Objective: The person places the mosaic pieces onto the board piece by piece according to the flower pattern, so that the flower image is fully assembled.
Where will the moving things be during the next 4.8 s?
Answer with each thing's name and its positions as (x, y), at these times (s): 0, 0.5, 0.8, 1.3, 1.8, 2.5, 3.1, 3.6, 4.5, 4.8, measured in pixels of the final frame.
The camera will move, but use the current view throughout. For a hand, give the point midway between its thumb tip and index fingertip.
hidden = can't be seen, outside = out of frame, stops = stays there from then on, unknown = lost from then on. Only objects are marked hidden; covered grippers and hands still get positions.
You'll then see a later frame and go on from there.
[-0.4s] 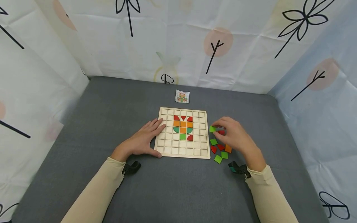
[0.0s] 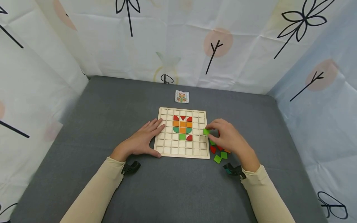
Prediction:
green square mosaic tile: (206, 132) (201, 134) (199, 135) (197, 136) stops
right hand: (207, 134) (201, 136) (199, 137) (197, 138) (196, 139) (196, 139) (196, 139) (197, 139) (214, 128) (220, 125)

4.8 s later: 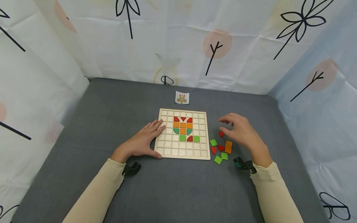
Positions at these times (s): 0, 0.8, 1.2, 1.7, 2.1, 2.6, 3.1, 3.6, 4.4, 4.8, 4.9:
red quarter-circle mosaic tile: (221, 134) (221, 134) (221, 134) (222, 133) (222, 133) (222, 133) (221, 133) (221, 132) (219, 130) (216, 129) (215, 129)
right hand: (220, 126) (222, 128) (222, 130) (220, 134) (221, 134) (222, 134) (221, 135) (221, 134) (218, 131) (216, 131) (215, 131)

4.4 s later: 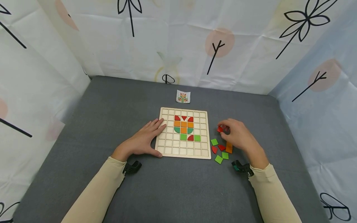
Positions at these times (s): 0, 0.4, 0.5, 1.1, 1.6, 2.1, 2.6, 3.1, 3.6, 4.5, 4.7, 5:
red quarter-circle mosaic tile: (220, 129) (218, 129) (217, 129) (213, 127) (209, 127) (205, 127) (201, 128) (196, 128) (188, 130) (180, 133) (178, 134) (177, 136)
right hand: (219, 131) (217, 131) (216, 131) (212, 130) (208, 129) (204, 129) (200, 129) (194, 131) (186, 133) (178, 136) (177, 136) (175, 137)

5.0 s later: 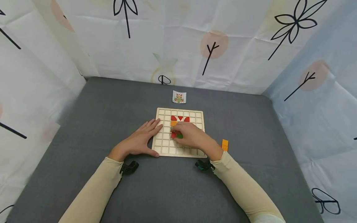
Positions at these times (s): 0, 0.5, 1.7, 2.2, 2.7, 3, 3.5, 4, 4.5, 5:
right hand: (172, 137) (171, 138) (171, 138) (178, 134) (193, 128) (199, 126) (209, 128) (214, 132) (212, 137) (210, 140)

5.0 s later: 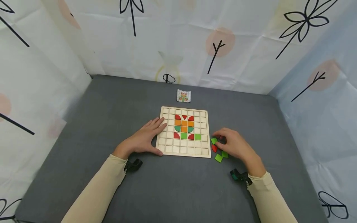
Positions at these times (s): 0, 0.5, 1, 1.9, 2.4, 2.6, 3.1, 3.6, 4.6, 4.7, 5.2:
green square mosaic tile: (214, 141) (215, 141) (214, 141) (215, 136) (212, 134) (211, 133) (205, 132) (199, 131) (189, 130) (188, 130) (180, 130)
right hand: (214, 140) (213, 142) (213, 142) (214, 138) (211, 137) (210, 136) (205, 134) (199, 134) (188, 133) (187, 133) (179, 132)

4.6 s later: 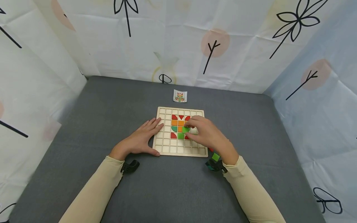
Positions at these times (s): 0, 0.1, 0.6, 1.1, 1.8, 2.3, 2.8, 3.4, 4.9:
green square mosaic tile: (186, 129) (185, 129) (177, 130) (172, 131) (168, 132) (166, 133) stops
right hand: (185, 132) (184, 132) (176, 132) (171, 133) (166, 134) (165, 135) (165, 136) (165, 136) (180, 132)

